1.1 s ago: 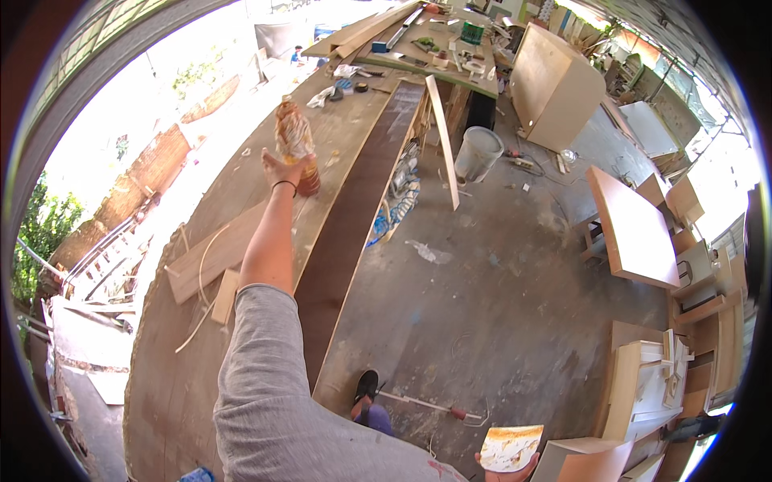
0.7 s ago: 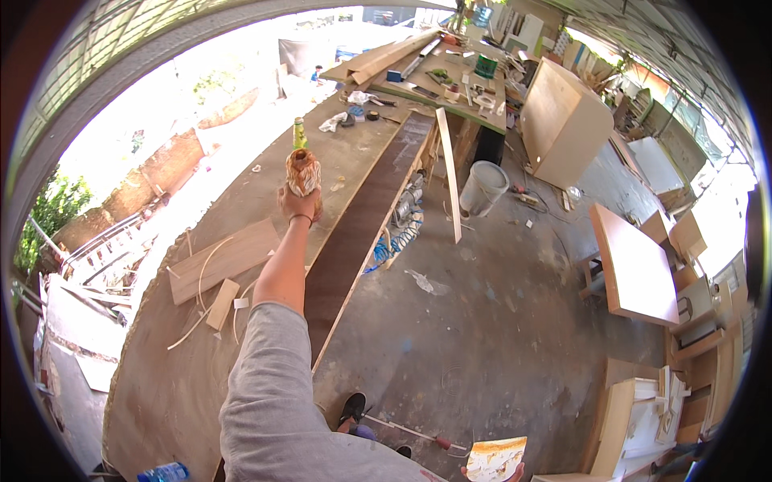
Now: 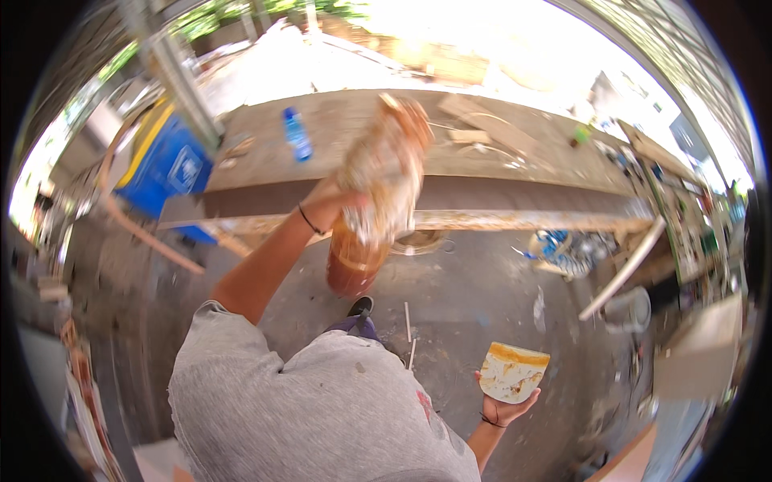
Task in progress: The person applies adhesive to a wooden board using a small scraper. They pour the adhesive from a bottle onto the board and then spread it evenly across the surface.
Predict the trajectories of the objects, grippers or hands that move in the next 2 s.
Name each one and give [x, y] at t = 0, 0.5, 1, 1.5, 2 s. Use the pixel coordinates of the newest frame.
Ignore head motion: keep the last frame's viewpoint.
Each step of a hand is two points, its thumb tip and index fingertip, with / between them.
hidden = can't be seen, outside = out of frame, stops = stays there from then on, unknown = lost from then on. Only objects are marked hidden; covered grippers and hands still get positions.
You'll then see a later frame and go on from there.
cloth-wrapped adhesive bottle: [378, 199] [214, 312] [146, 323] [138, 261] [141, 227]
glue-stained white scraper: [513, 372] [349, 325] [212, 330] [198, 266] [198, 242]
left hand: [366, 198]/[388, 167] [207, 306]/[230, 284] [151, 324]/[160, 309] [142, 261]/[154, 253] [146, 230]/[153, 223]
right hand: [538, 391]/[526, 360] [385, 320]/[348, 303] [226, 314]/[209, 317] [210, 247]/[197, 261] [208, 223]/[195, 240]

